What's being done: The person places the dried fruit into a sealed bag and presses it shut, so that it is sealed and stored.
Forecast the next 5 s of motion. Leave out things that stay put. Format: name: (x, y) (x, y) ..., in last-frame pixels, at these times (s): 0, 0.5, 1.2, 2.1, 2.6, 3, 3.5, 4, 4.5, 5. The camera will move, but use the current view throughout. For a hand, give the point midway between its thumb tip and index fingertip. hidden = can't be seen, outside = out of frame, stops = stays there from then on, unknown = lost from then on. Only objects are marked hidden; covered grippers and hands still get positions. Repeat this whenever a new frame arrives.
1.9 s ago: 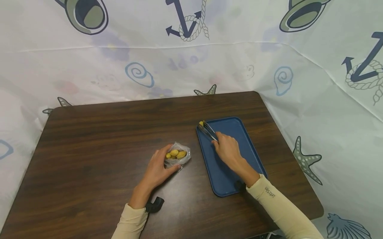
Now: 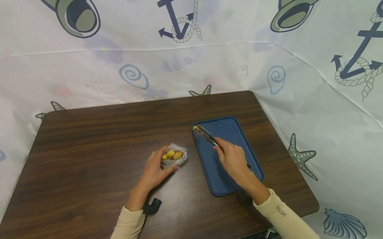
metal tongs: (221, 146) (220, 150) (213, 156) (206, 158) (207, 158) (211, 156) (225, 151) (236, 146) (247, 146) (260, 146)
yellow dried fruit piece: (196, 128) (192, 131) (183, 141) (174, 145) (176, 152) stops
right hand: (209, 143) (207, 146) (200, 153) (193, 157) (194, 155) (198, 152) (212, 147) (223, 141) (236, 138) (248, 137)

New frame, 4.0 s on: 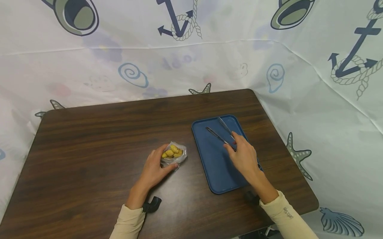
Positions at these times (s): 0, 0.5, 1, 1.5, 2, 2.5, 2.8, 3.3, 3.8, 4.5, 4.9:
metal tongs: (235, 144) (247, 143) (260, 144) (269, 147) (268, 148) stops
clear zip bag with dried fruit: (174, 154) (174, 154) (174, 154) (176, 156) (176, 156) (175, 156) (175, 155) (178, 158) (180, 160) (182, 159) (183, 158)
left hand: (168, 154) (168, 154) (168, 154) (170, 156) (170, 157) (169, 156) (169, 156) (165, 160) (171, 168) (169, 158) (172, 158)
right hand: (223, 139) (235, 136) (247, 136) (257, 137) (256, 141) (246, 135) (228, 137) (200, 156) (184, 170) (186, 160) (184, 158)

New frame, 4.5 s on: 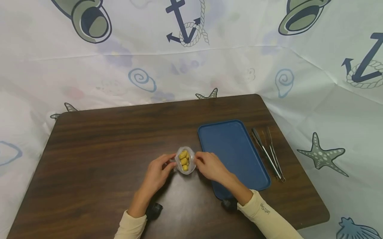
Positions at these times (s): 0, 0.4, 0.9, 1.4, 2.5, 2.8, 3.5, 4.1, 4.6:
clear zip bag with dried fruit: (186, 161) (186, 159) (185, 155) (183, 148) (174, 155) (175, 155) stops
left hand: (172, 159) (175, 159) (171, 157) (163, 146) (149, 137) (153, 138) (163, 145) (157, 147) (154, 154)
right hand: (189, 161) (187, 160) (190, 151) (193, 145) (193, 176) (192, 175) (189, 145) (189, 151) (189, 148)

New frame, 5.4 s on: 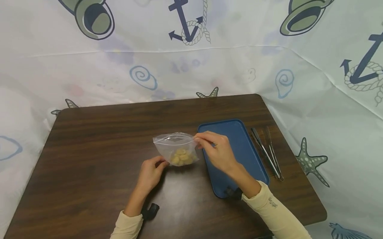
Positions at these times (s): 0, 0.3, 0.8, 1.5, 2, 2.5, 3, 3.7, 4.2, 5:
clear zip bag with dried fruit: (178, 149) (182, 147) (181, 156) (179, 159) (180, 156) (179, 156) (179, 157) (179, 158) (179, 160) (179, 162)
left hand: (164, 162) (163, 165) (166, 170) (160, 148) (159, 149) (162, 150) (164, 149) (168, 151) (172, 153) (175, 155)
right hand: (189, 139) (197, 135) (192, 143) (190, 147) (192, 145) (189, 148) (186, 148) (183, 148) (180, 150) (176, 153)

